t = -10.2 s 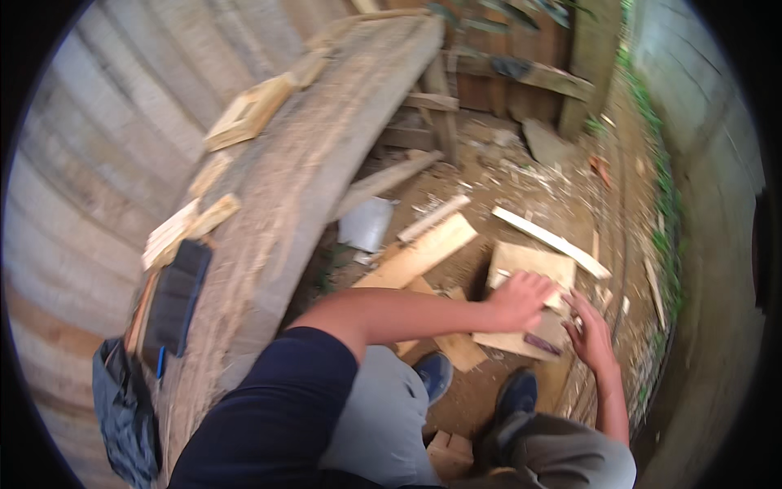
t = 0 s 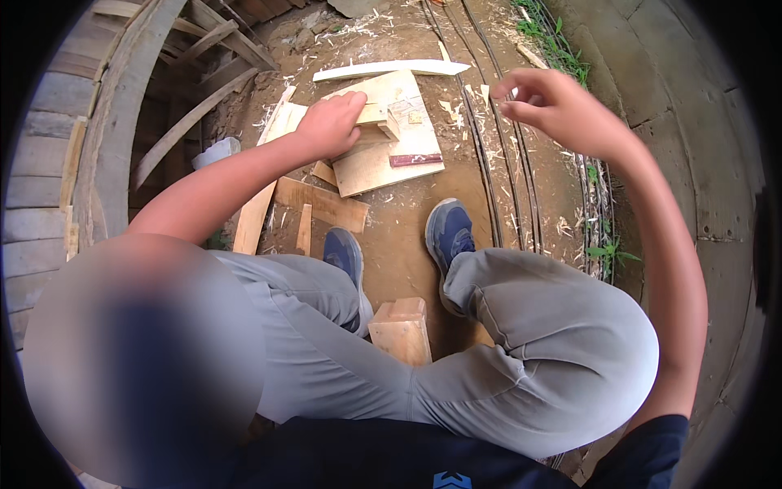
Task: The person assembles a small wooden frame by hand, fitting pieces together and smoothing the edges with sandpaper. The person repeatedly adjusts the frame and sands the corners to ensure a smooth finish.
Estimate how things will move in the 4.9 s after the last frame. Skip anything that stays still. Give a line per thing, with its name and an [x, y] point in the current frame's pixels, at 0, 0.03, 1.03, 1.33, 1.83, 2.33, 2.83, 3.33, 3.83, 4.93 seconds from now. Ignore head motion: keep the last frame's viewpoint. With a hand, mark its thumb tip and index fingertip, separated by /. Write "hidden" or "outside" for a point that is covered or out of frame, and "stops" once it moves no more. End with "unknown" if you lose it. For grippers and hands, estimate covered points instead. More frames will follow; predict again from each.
small square wooden frame: [370, 127] [372, 126] [358, 133] [364, 137] [365, 148] [376, 133] [380, 138] [379, 137] [380, 135] [375, 148]
folded reddish sandpaper: [415, 160] [415, 160] [405, 131] [405, 87] [360, 94] [376, 88] [391, 94] [416, 112] [413, 77] [414, 107]
left hand: [356, 129]/[354, 107] [359, 127]/[358, 107] [353, 115]/[356, 99] [374, 119]/[359, 107] [367, 125]/[355, 114] [384, 137]/[362, 126] [391, 145]/[370, 127] [386, 141]/[365, 122] [369, 101]/[365, 103] [352, 100]/[352, 113]
right hand: [507, 117]/[501, 106] [497, 107]/[492, 98] [422, 142]/[417, 136] [421, 96]/[412, 91] [379, 117]/[369, 104] [399, 102]/[382, 90] [414, 110]/[402, 101] [438, 127]/[425, 118] [423, 89]/[418, 82] [421, 122]/[415, 111]

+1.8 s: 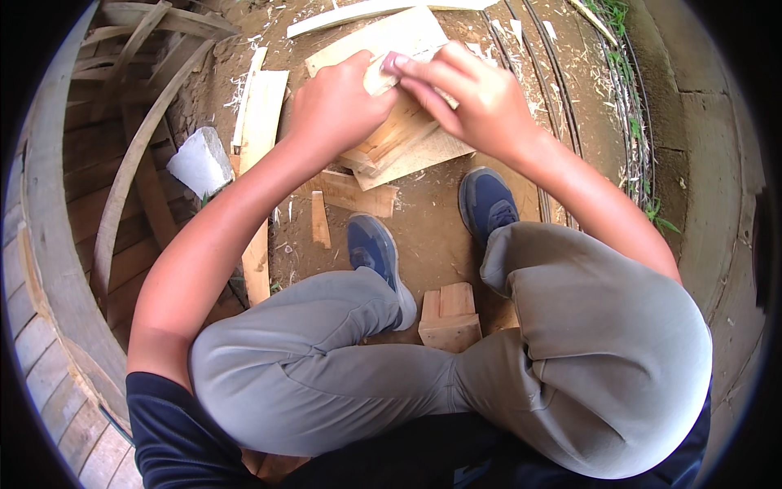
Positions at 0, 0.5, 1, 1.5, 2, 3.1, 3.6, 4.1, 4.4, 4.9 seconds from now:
small square wooden frame: [391, 122] [408, 104] [416, 112] [413, 107] [418, 110] [403, 118] [386, 119] [395, 114] [399, 112] [402, 114]
folded reddish sandpaper: [395, 64] [430, 56] [464, 71] [491, 90] [498, 39] [476, 73] [444, 98] [425, 100] [424, 98] [425, 146]
left hand: [390, 90]/[368, 73] [424, 111]/[384, 92] [437, 125]/[397, 95] [427, 116]/[387, 86] [397, 61]/[386, 61] [362, 56]/[361, 70] [372, 85]/[345, 88] [378, 91]/[346, 79] [379, 91]/[347, 78] [381, 93]/[356, 76]
right hand: [415, 86]/[400, 69] [449, 63]/[420, 46] [476, 78]/[456, 64] [502, 96]/[483, 82] [488, 46]/[475, 31] [472, 84]/[460, 66] [471, 103]/[442, 94] [465, 103]/[434, 101] [473, 78]/[433, 79] [494, 118]/[442, 127]

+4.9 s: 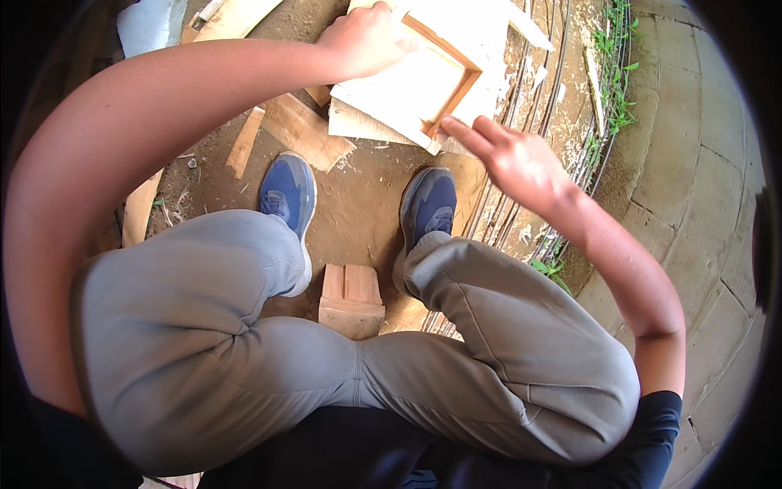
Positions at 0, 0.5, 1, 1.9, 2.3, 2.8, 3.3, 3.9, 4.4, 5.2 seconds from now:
small square wooden frame: [408, 78] [406, 76] [402, 78] [406, 79] [402, 80] [396, 78] [396, 78] [390, 79] stops
folded reddish sandpaper: [444, 130] [463, 90] [447, 110] [460, 92] [454, 98] [445, 105] [461, 85] [465, 87] [429, 122] [454, 101]
left hand: [407, 48]/[391, 16] [402, 40]/[379, 12] [406, 45]/[373, 21] [406, 46]/[373, 4] [402, 46]/[372, 6] [401, 47]/[370, 21] [402, 45]/[371, 23] [402, 48]/[368, 19] stops
right hand: [499, 138]/[450, 117] [505, 108]/[466, 88] [478, 123]/[439, 101] [493, 111]/[461, 93] [491, 115]/[456, 94] [482, 116]/[445, 100] [488, 107]/[461, 82] [490, 113]/[468, 83] [462, 146]/[435, 118] [481, 121]/[452, 97]

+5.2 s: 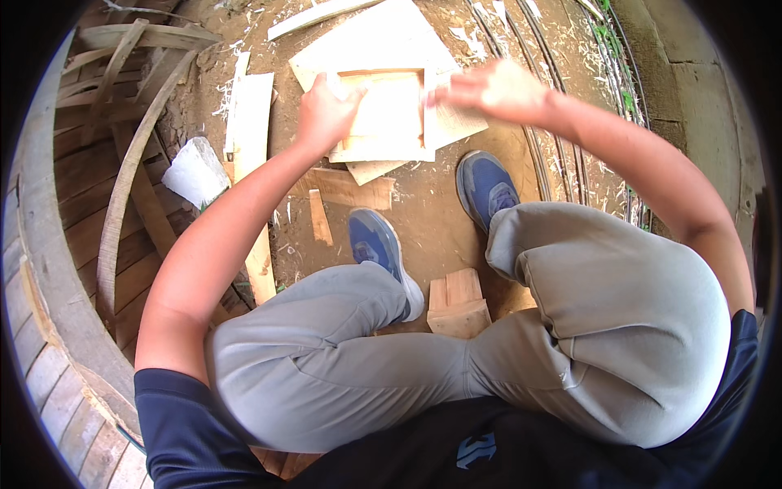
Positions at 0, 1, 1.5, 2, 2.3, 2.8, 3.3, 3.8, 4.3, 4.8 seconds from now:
folded reddish sandpaper: [435, 98] [448, 34] [433, 60] [399, 60] [426, 64] [484, 73] [422, 131] [445, 107] [435, 145] [432, 87]
left hand: [367, 88]/[332, 84] [368, 89]/[337, 85] [369, 88]/[337, 85] [370, 88]/[338, 84] [373, 90]/[343, 86] [374, 90]/[344, 86] [371, 88]/[334, 76] [379, 82]/[346, 74] [373, 88]/[338, 76] [375, 87]/[339, 84]
right hand: [469, 96]/[429, 96] [480, 46]/[439, 28] [464, 59]/[429, 46] [428, 67]/[400, 59] [441, 72]/[434, 65] [497, 66]/[480, 60] [467, 128]/[421, 125] [486, 107]/[442, 103] [479, 144]/[434, 140] [475, 105]/[430, 94]

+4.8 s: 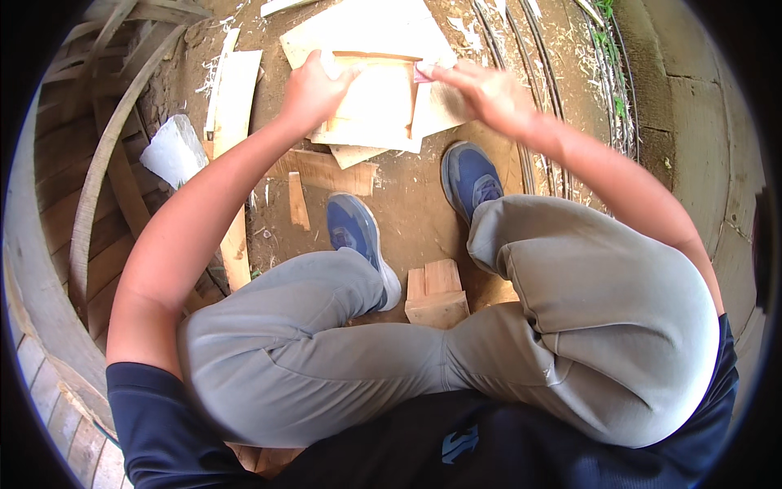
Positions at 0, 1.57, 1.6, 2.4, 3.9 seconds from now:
folded reddish sandpaper: [422, 73] [419, 69] [420, 88] [415, 135] [418, 98]
right hand: [464, 94]/[419, 80] [453, 87]/[418, 78] [452, 97]/[419, 88] [455, 123]/[411, 131] [453, 98]/[422, 93]

